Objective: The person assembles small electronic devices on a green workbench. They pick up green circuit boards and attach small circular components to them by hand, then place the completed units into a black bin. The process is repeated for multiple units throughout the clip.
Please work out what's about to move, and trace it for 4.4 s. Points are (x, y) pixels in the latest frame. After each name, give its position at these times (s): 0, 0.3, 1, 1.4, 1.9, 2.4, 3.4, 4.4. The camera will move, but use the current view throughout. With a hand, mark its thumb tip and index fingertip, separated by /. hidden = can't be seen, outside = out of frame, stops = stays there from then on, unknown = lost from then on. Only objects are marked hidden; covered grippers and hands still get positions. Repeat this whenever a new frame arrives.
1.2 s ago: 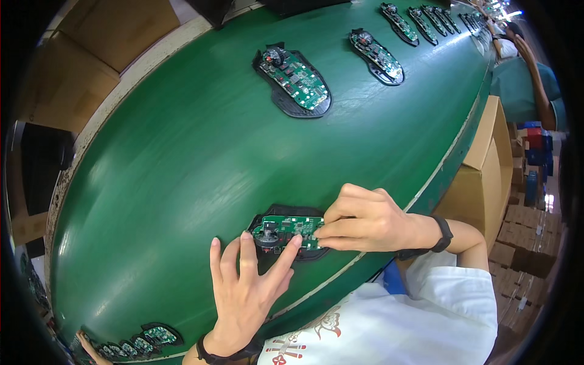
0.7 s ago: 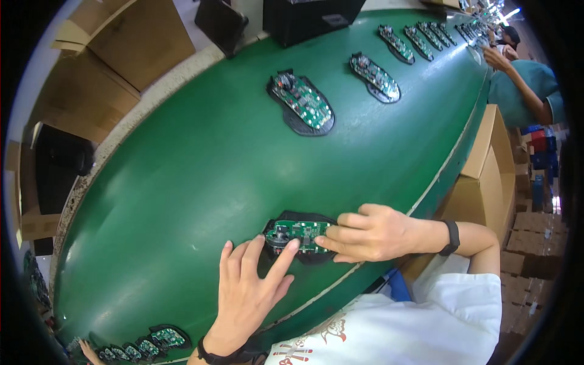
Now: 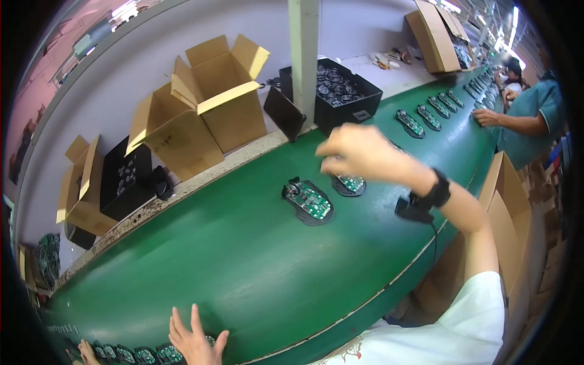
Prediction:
mouse base with green circuit board: (208, 344) (204, 345) (221, 339) (265, 310) (269, 307) (268, 305) (287, 302) (287, 299)
mouse base with green circuit board: (170, 353) (170, 353) (175, 342) (200, 295) (202, 292) (203, 290) (218, 286) (218, 286)
left hand: (226, 334)/(194, 307) (215, 344)/(169, 328) (239, 333)/(198, 311) (279, 308)/(249, 272) (280, 305)/(253, 268) (280, 300)/(255, 263) (294, 329)/(302, 297) (292, 327)/(300, 301)
right hand: (328, 166)/(325, 152) (343, 100)/(343, 85) (344, 92)/(344, 86) (314, 97)/(325, 93) (319, 74)/(332, 91) (288, 246)/(300, 235) (314, 274)/(291, 269) (296, 297)/(285, 280)

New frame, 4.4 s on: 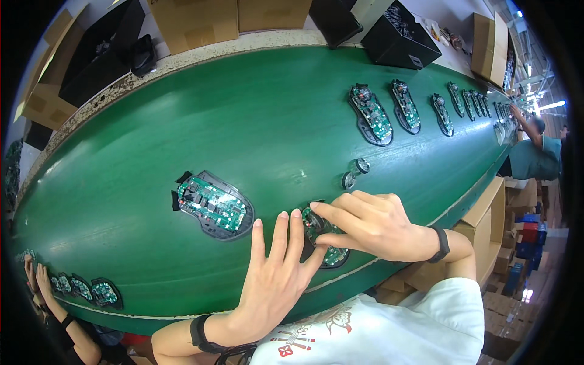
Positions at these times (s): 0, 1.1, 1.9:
small round scroll wheel: (312, 222) (311, 223) (299, 232)
left hand: (298, 274)/(322, 240) (305, 261)/(327, 231) (289, 259)/(320, 236)
right hand: (326, 234)/(320, 208) (336, 230)/(318, 205) (338, 252)/(338, 244)

